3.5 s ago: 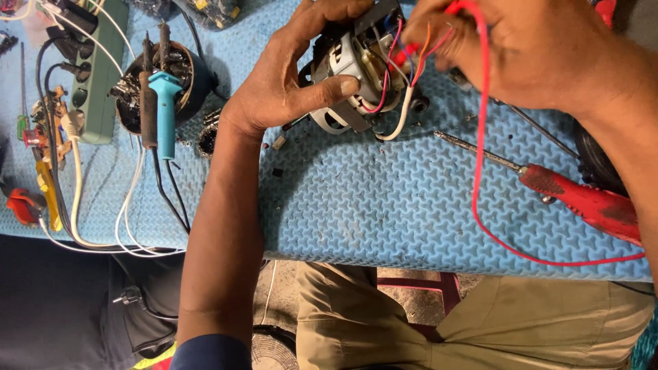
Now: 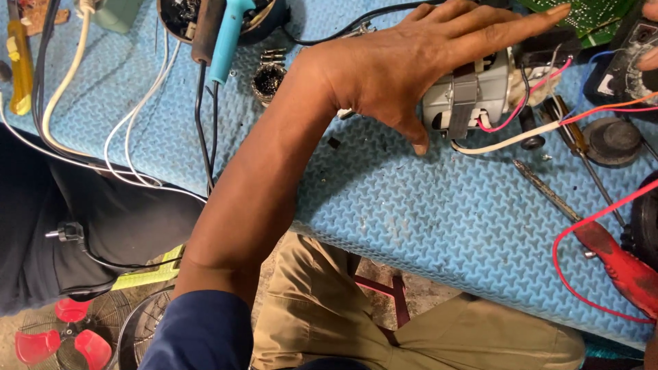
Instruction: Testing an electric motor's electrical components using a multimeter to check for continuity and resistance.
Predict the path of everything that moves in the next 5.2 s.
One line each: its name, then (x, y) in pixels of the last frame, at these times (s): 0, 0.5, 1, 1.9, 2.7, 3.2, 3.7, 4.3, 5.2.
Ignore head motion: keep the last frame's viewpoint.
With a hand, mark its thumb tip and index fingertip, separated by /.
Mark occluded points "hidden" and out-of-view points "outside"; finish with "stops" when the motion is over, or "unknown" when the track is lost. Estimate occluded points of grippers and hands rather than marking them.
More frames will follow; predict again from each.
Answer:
silver electric motor: (475, 95) (477, 83) (499, 19) (533, 28) (548, 26) (550, 14) outside (572, 7) (569, 15)
left hand: (425, 167)/(550, 21) (441, 147)/(552, 5) (502, 80)/outside (592, 17)/outside outside/(510, 19) outside/(459, 16) outside outside outside

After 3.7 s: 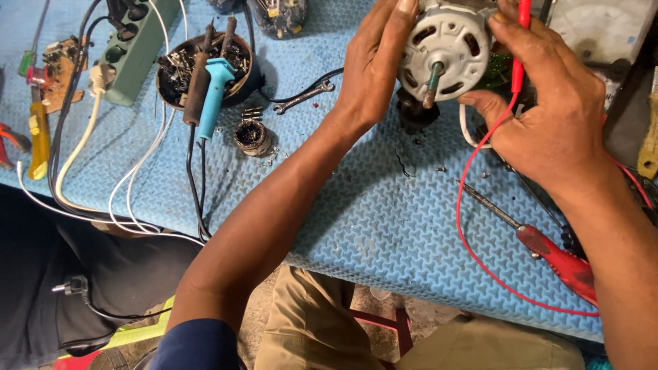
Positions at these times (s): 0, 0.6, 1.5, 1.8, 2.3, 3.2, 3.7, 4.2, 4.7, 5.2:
silver electric motor: (446, 47) (448, 54) (448, 59) (446, 58) (445, 58) (448, 57) (450, 59) (455, 58) (474, 49) (468, 52)
red multimeter test probe: (521, 37) (527, 43) (529, 52) (527, 52) (524, 53) (526, 52) (524, 58) (525, 52) (535, 55) (527, 60)
left hand: (406, 9)/(429, 1) (397, 18)/(430, 19) (416, 30)/(421, 43) (417, 28)/(421, 44) (423, 30)/(427, 40) (424, 26)/(431, 31) (428, 26)/(447, 7) (433, 25)/(445, 17) (464, 102)/(490, 80) (472, 105)/(453, 88)
right hand: (456, 91)/(496, 23) (460, 92)/(502, 29) (468, 90)/(503, 32) (463, 90)/(501, 31) (459, 94)/(498, 31) (463, 91)/(504, 27) (463, 91)/(503, 25) (463, 91)/(500, 29) (474, 83)/(516, 19) (470, 90)/(510, 24)

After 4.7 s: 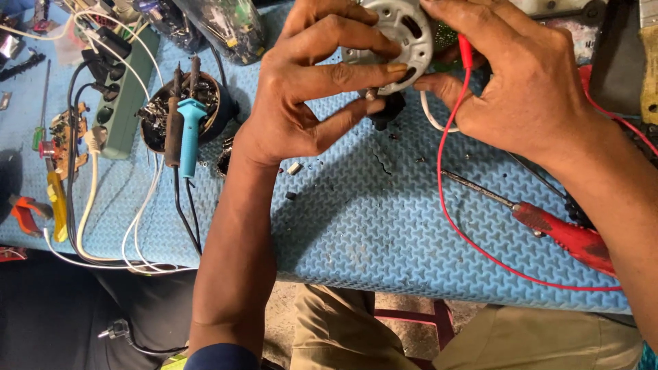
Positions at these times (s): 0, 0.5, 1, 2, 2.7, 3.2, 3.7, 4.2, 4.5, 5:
silver electric motor: (389, 43) (385, 47) (384, 49) (383, 51) (383, 50) (376, 54) (378, 53) (373, 56) (375, 58) (375, 61)
left hand: (382, 102)/(399, 75) (389, 104)/(368, 91) (387, 105)/(375, 90) (380, 108)/(377, 88) (330, 41)/(333, 9) (355, 42)/(354, 6) (359, 42)/(354, 12) (351, 44)/(353, 32) (352, 47)/(354, 24) (347, 50)/(350, 49)
right hand: (414, 71)/(428, 1) (414, 78)/(426, 6) (412, 77)/(424, 7) (410, 76)/(424, 9) (410, 78)/(425, 7) (407, 83)/(416, 15) (408, 82)/(415, 16) (412, 83)/(419, 13) (414, 81)/(417, 14) (418, 85)/(420, 18)

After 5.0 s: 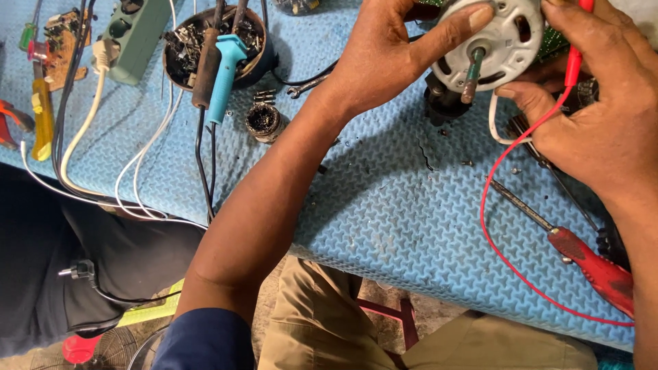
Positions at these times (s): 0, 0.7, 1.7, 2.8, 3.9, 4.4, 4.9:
red multimeter test probe: (580, 33) (575, 30) (577, 28) (574, 30) (571, 39) stops
left hand: (482, 14)/(474, 16) (482, 10)/(472, 15) (476, 9)/(460, 22) (473, 10)/(460, 24) (477, 9)/(465, 21) (477, 10)/(465, 13) (477, 12)/(460, 21)

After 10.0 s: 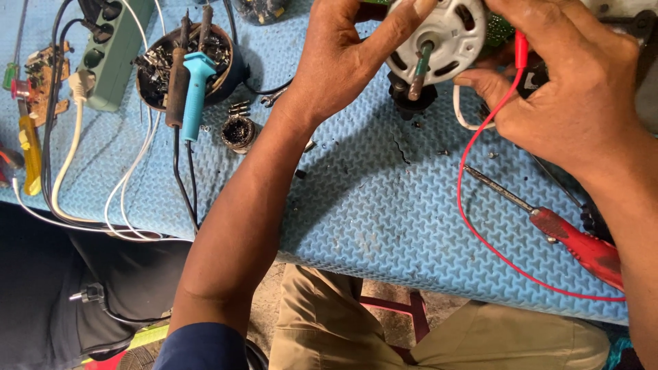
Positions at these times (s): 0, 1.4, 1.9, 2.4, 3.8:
silver electric motor: (434, 35) (400, 17) (413, 22) (415, 19) (437, 37)
red multimeter test probe: (521, 34) (515, 45) (510, 59) (502, 56) (519, 48)
left hand: (422, 1)/(414, 14) outside outside outside outside/(411, 5)
right hand: (459, 64)/outside (512, 49)/(491, 19) (500, 66)/(482, 39) (478, 59)/(485, 34) (496, 53)/(494, 24)

